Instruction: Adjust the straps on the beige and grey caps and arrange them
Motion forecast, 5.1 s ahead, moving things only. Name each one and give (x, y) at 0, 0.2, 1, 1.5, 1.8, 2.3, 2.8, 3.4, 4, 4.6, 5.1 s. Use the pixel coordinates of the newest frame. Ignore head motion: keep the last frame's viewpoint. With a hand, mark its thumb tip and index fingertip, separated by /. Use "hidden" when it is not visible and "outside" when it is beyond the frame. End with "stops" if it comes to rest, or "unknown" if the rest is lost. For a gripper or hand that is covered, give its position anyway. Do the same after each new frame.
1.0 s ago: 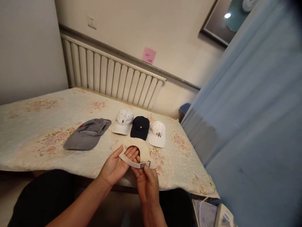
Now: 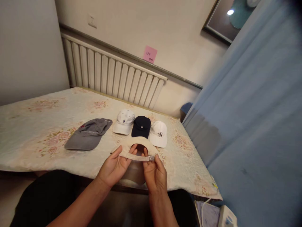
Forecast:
beige cap: (137, 148) (139, 143) (134, 136) (135, 139) (134, 141) (138, 148) (138, 151) (138, 152) (140, 152) (139, 147) (138, 148)
left hand: (122, 146)/(127, 140) (125, 142)/(130, 137) (134, 144)/(136, 139) (140, 149)/(138, 150) (136, 150)/(133, 151) (127, 151)/(124, 149) (125, 151)/(124, 150) (131, 151)/(137, 146) (128, 149)/(134, 143) (132, 150)/(137, 142) (129, 148)/(130, 139)
right hand: (156, 154)/(155, 151) (157, 146)/(156, 143) (144, 140)/(142, 136) (148, 144)/(145, 142) (152, 147)/(148, 142) (149, 150)/(149, 144) (151, 153)/(149, 147) (147, 153)/(144, 147) (151, 153)/(152, 145) (152, 152)/(158, 145) (162, 154)/(160, 144)

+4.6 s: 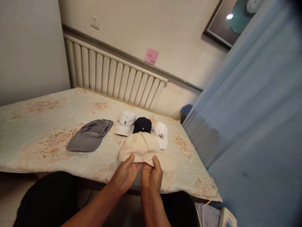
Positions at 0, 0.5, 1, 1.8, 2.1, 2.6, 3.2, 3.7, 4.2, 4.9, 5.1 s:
beige cap: (143, 149) (141, 150) (144, 152) (145, 153) (144, 153) (143, 151) (143, 159) (140, 168) (134, 164) (123, 158) (122, 158)
left hand: (136, 152)/(140, 144) (132, 150)/(132, 141) (128, 150)/(129, 140) (125, 149)/(128, 141) (123, 149)/(126, 140) (128, 150)/(132, 142) (128, 153)/(135, 149) (128, 154)/(137, 153) (127, 145)/(138, 148) (117, 140)/(127, 142) (116, 140)/(126, 141)
right hand: (155, 155)/(161, 147) (165, 157)/(163, 146) (178, 158)/(164, 147) (179, 159)/(163, 147) (175, 156)/(160, 146) (172, 157)/(161, 148) (168, 156)/(155, 151) (160, 157)/(151, 154) (154, 155)/(143, 154) (139, 155)/(139, 152) (139, 155)/(139, 152)

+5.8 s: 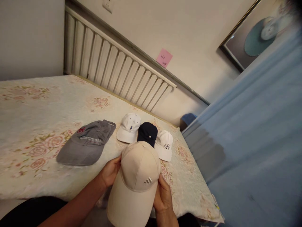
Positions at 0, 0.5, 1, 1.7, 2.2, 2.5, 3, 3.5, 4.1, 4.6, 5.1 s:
left hand: (127, 157)/(135, 158) (126, 157)/(133, 158) (127, 158)/(132, 158) (128, 160)/(131, 158) (127, 159)/(129, 155) (127, 160)/(130, 157) (127, 158)/(130, 156) (126, 156)/(132, 156) (126, 156)/(132, 155) (126, 158)/(131, 160) (124, 159)/(129, 159)
right hand: (158, 173)/(153, 168) (159, 173)/(154, 167) (161, 173)/(155, 168) (162, 171)/(157, 166) (163, 171)/(157, 167) (161, 172)/(158, 167) (162, 171)/(159, 166) (164, 171)/(162, 165) (162, 167)/(159, 163) (159, 165)/(157, 162) (154, 163)/(149, 162)

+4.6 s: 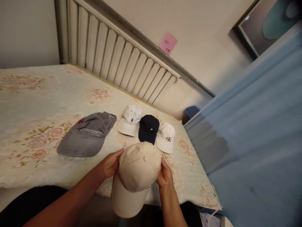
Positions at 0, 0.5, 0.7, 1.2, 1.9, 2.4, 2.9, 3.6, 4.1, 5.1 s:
beige cap: (136, 177) (133, 176) (133, 175) (132, 175) (132, 176) (142, 170) (168, 151) (163, 155) (162, 155) (162, 157)
right hand: (160, 157)/(158, 155) (155, 155)/(150, 154) (154, 156)/(151, 156) (157, 170)/(157, 170) (136, 211)/(134, 204) (149, 203)/(146, 192) (167, 175)/(170, 170) (165, 177)/(168, 174) (165, 177)/(168, 174) (165, 179)/(170, 178)

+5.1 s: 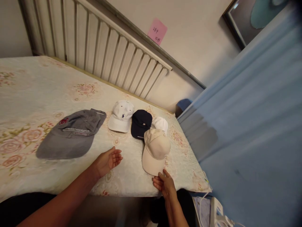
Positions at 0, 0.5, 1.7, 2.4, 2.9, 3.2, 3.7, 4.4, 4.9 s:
grey cap: (72, 134) (72, 134) (79, 134) (81, 154) (112, 177) (132, 193) outside (127, 194) (120, 178)
left hand: (117, 148)/(120, 151) (116, 149)/(118, 151) (73, 151)/(71, 147) (74, 174)/(73, 163) (111, 197)/(108, 177) (103, 205)/(116, 186) (105, 200)/(127, 185) (121, 180)/(128, 170) (138, 177)/(136, 168)
right hand: (158, 172)/(164, 170) (138, 174)/(135, 171) (132, 174)/(128, 176) (131, 176)/(127, 176) (140, 169)/(131, 167) (152, 171)/(146, 165) (157, 186)/(150, 176) (147, 184)/(144, 173) (139, 208)/(140, 184)

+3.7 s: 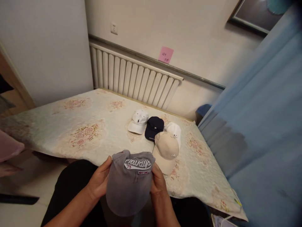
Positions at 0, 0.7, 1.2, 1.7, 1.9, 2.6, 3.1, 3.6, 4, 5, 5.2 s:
grey cap: (131, 180) (127, 160) (123, 149) (126, 167) (128, 167) (126, 167) (128, 166) (130, 165) (130, 165) (130, 159) (129, 157)
left hand: (114, 158)/(128, 156) (125, 152)/(131, 149) (133, 149)/(134, 146) (133, 164)/(135, 160) (120, 159)/(119, 156) (118, 160)/(112, 162) (119, 154)/(113, 158) (115, 157)/(112, 156) (117, 152)/(116, 151) (122, 134)/(122, 132) (122, 134)/(123, 132)
right hand: (149, 163)/(146, 157) (145, 165)/(146, 159) (136, 177)/(138, 161) (141, 174)/(141, 166) (141, 174)/(141, 167) (142, 174)/(141, 168) (144, 172)/(143, 166) (147, 171)/(146, 166) (147, 170)/(146, 167) (145, 166)/(147, 161) (143, 158)/(145, 154)

